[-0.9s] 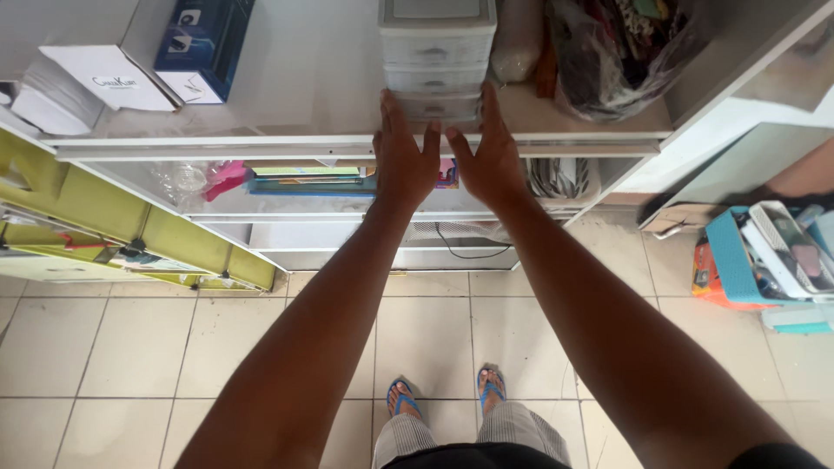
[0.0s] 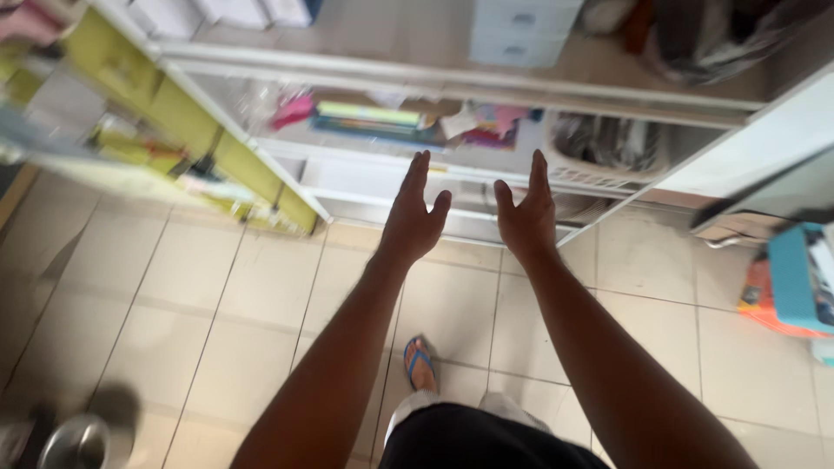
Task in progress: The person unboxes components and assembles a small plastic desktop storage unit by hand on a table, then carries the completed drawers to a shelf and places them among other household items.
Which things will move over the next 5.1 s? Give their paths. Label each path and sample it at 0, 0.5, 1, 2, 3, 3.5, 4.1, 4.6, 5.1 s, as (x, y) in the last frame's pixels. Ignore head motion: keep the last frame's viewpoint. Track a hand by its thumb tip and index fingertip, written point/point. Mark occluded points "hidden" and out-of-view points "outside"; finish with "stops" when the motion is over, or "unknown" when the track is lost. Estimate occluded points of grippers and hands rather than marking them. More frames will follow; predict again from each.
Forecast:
small pale blue plastic drawer unit: (521, 29) (521, 29) (521, 29) (521, 29) (521, 29) (494, 34) (483, 76) (449, 167) (463, 208)
left hand: (447, 195)/(424, 151) (397, 346)/(357, 312) outside outside (399, 141)/(365, 99) (478, 8)/outside (448, 76)/(420, 32) (421, 213)/(390, 171) (441, 218)/(424, 185)
right hand: (499, 183)/(541, 149) (434, 308)/(455, 266) outside outside (492, 97)/(543, 43) (515, 39)/outside (517, 89)/(557, 55) (479, 209)/(504, 177) (488, 216)/(511, 188)

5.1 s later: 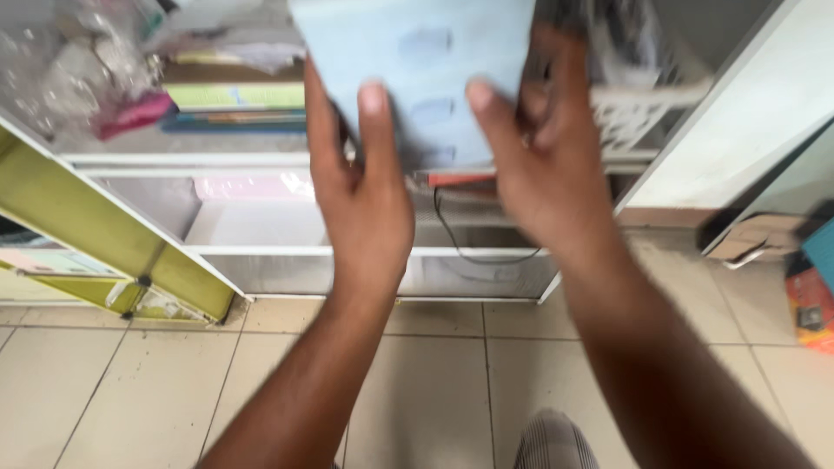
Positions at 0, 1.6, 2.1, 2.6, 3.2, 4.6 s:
small pale blue plastic drawer unit: (420, 76) (436, 107) (439, 98) (439, 101) (438, 104) (451, 39)
left hand: (372, 104)/(329, 58) (390, 81)/(373, 60) (403, 103)/(392, 82) (403, 97)/(398, 92) (402, 92)/(397, 93) (428, 155)/(418, 103)
right hand: (480, 90)/(516, 39) (470, 80)/(485, 79) unknown

